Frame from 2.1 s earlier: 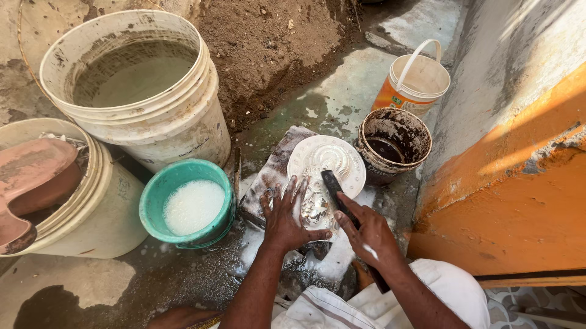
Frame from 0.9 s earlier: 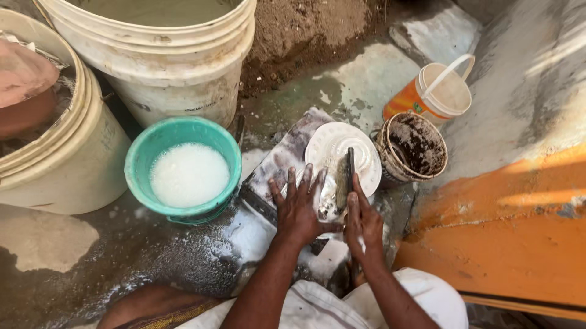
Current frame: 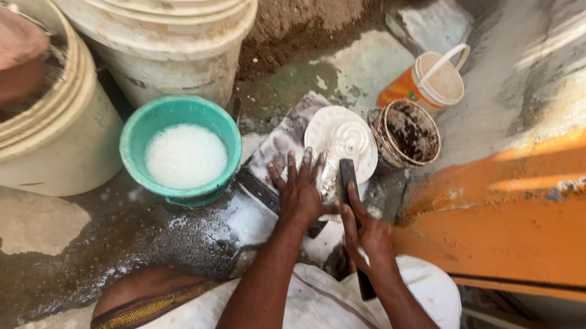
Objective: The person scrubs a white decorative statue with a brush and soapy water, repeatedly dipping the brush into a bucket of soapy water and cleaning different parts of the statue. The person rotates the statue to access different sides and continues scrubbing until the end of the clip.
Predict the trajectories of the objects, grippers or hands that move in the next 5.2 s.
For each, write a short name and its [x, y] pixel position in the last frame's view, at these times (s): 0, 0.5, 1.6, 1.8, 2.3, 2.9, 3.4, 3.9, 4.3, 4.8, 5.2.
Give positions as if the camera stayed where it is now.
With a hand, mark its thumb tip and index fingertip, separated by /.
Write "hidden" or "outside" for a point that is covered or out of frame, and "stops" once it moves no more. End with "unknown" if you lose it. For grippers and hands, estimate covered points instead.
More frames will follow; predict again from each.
white decorative statue: [336, 157] [337, 164] [338, 158] [337, 148] [339, 150] [336, 155] [334, 156] [336, 153] [341, 148] [340, 142] [340, 146]
black-handled scrub brush: [354, 222] [355, 223] [353, 233] [345, 227] [344, 229] [339, 236] [388, 205] [395, 202] [380, 200] [368, 193] [368, 191]
left hand: [336, 212]/[318, 157] [342, 206]/[324, 150] [335, 199]/[322, 147] [331, 199]/[320, 145] [332, 204]/[319, 150] [317, 199]/[313, 143] [330, 207]/[308, 143] [334, 196]/[316, 145] [336, 189]/[324, 147] [337, 182]/[324, 145] [328, 181]/[323, 150]
right hand: [345, 204]/[351, 181] [341, 192]/[349, 167] [339, 203]/[346, 174] [339, 205]/[348, 178] [336, 208]/[349, 179] [327, 216]/[338, 184] [384, 196]/[389, 176] [394, 189]/[393, 173] [375, 196]/[382, 180] [359, 192]/[369, 169] [360, 187]/[369, 167]

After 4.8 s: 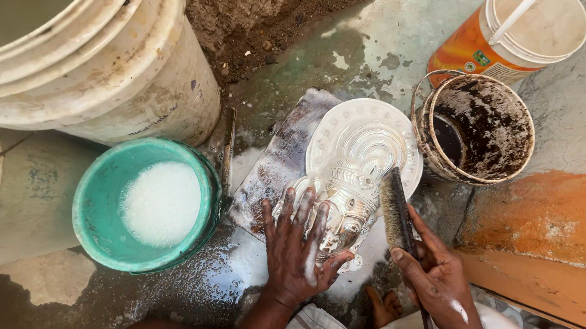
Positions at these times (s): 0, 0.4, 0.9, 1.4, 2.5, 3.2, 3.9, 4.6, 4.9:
white decorative statue: [353, 181] [355, 188] [349, 205] [347, 210] [327, 203] [345, 202] [319, 206] [316, 197] [327, 206]
black-handled scrub brush: [407, 247] [404, 249] [404, 255] [411, 274] [443, 252] [197, 198] [454, 279] [436, 290] [444, 286]
left hand: [349, 252]/[324, 202] [337, 250]/[324, 207] [272, 266]/[266, 249] [268, 235]/[283, 225] [243, 219]/[252, 206] [274, 226]/[271, 212] [257, 226]/[257, 213] [239, 202]/[250, 205] [233, 208]/[245, 207]
right hand: [391, 248]/[408, 206] [389, 248]/[407, 207] [389, 259]/[408, 218] [396, 274]/[414, 232] [441, 264]/[454, 222] [205, 208]/[206, 196] [456, 290]/[443, 242] [451, 311]/[423, 274] [460, 314]/[438, 277]

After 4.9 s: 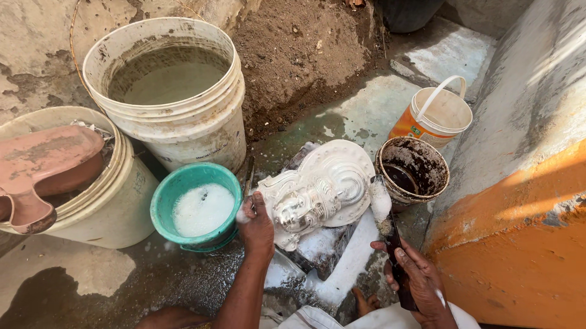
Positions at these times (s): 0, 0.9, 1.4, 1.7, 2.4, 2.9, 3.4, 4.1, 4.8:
white decorative statue: [317, 193] [320, 198] [317, 197] [308, 198] [307, 193] [315, 182] [324, 189] [331, 203] [310, 197]
black-handled scrub brush: [391, 238] [389, 229] [386, 226] [378, 240] [366, 250] [337, 263] [342, 229] [358, 248] [330, 263]
left hand: [258, 195]/[263, 200] [256, 207]/[263, 219] [261, 209]/[271, 209] [268, 202]/[262, 196] [280, 198]/[266, 195] [304, 186]/[300, 206] [329, 196]/[293, 204] [321, 223]/[293, 231] [310, 217]/[302, 219]
right hand: [400, 249]/[389, 236] [399, 238]/[385, 225] [395, 236]/[382, 222] [381, 251]/[380, 225] [374, 268]/[371, 248] [337, 275]/[342, 239] [339, 263]/[341, 234] [348, 257]/[358, 230] [352, 243]/[357, 226]

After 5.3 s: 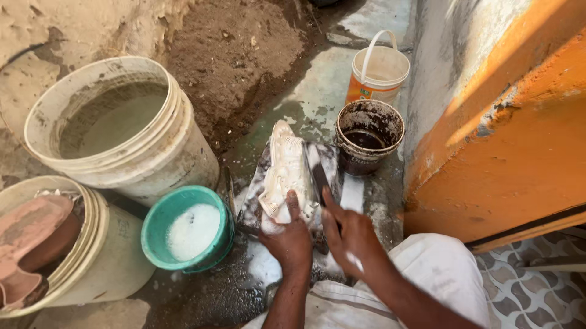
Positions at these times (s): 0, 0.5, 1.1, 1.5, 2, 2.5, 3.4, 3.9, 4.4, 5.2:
white decorative statue: [287, 174] [300, 182] [320, 176] [299, 155] [297, 166] [286, 176] [308, 157] [334, 165] [313, 166] [305, 158]
black-handled scrub brush: [327, 199] [323, 185] [348, 182] [324, 220] [315, 200] [342, 240] [314, 190] [341, 214] [351, 202] [318, 212]
left hand: [292, 195]/[285, 198] [294, 216]/[273, 227] [328, 222]/[325, 227] [284, 193]/[303, 208] [272, 195]/[278, 191] [246, 200]/[272, 186] [289, 189]/[288, 199] [306, 198]/[315, 207] [297, 191]/[297, 194] [283, 182]/[287, 187]
right hand: [323, 226]/[323, 200] [323, 210]/[327, 182] [343, 196]/[340, 184] [325, 246]/[325, 211] [320, 236]/[317, 203] [358, 282]/[354, 252] [323, 221]/[320, 189] [352, 247]/[351, 220] [366, 223]/[365, 199] [325, 236]/[323, 204]

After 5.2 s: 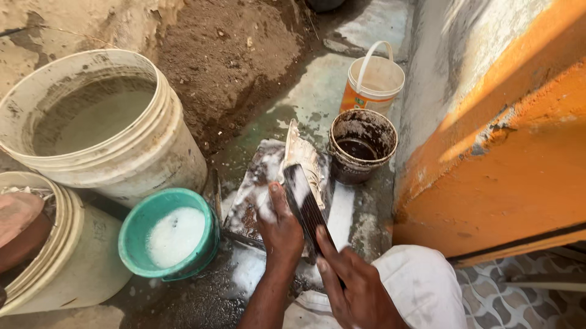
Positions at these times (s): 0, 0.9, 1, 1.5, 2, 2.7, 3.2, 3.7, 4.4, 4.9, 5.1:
white decorative statue: [301, 167] [281, 194] [283, 191] [268, 195] [299, 177] [281, 172] [290, 169] [280, 169] [269, 213] [284, 202] [287, 177]
black-handled scrub brush: [314, 226] [370, 232] [363, 234] [331, 235] [302, 211] [319, 230] [297, 206] [289, 219] [327, 246] [328, 214] [224, 224]
left hand: [279, 191]/[281, 196] [267, 223]/[246, 203] [241, 222]/[245, 212] [223, 221]/[243, 207] [275, 210]/[284, 211] [253, 193]/[263, 190] [261, 189]/[267, 190] [253, 205]/[260, 203] [230, 223]/[258, 212] [282, 214]/[275, 221] [307, 212]/[297, 208]
right hand: [320, 250]/[319, 217] [378, 264]/[378, 235] [371, 267]/[373, 242] [345, 273]/[342, 246] [304, 244]/[301, 209] [339, 269]/[335, 239] [306, 245]/[304, 212] [298, 258]/[293, 224] [337, 282]/[335, 246] [329, 247]/[325, 201] [254, 245]/[240, 219]

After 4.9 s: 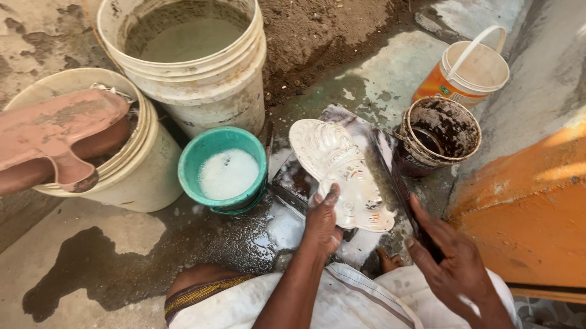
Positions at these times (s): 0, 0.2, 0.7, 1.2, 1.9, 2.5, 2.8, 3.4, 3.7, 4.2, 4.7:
white decorative statue: [341, 175] [351, 151] [340, 150] [334, 160] [321, 129] [328, 158] [340, 150] [340, 146] [340, 143] [338, 144] [337, 151]
black-handled scrub brush: [407, 201] [285, 180] [250, 170] [402, 237] [359, 175] [434, 215] [361, 198] [350, 183] [351, 188] [347, 173] [361, 224]
left hand: [338, 187]/[323, 191] [364, 192]/[349, 185] [356, 190]/[354, 184] [330, 169]/[343, 173] [329, 164]/[326, 165] [313, 171]/[321, 162] [312, 169]/[315, 161] [319, 161]/[341, 173] [315, 155]/[331, 168] [314, 168]/[329, 186] [310, 168]/[308, 171]
right hand: [399, 234]/[408, 187] [311, 209]/[300, 179] [251, 189]/[249, 173] [412, 265]/[412, 243] [383, 280]/[386, 257] [439, 280]/[437, 256] [365, 239]/[369, 215] [369, 241]/[368, 227] [358, 234]/[361, 217] [353, 218]/[355, 194] [359, 240]/[360, 214]

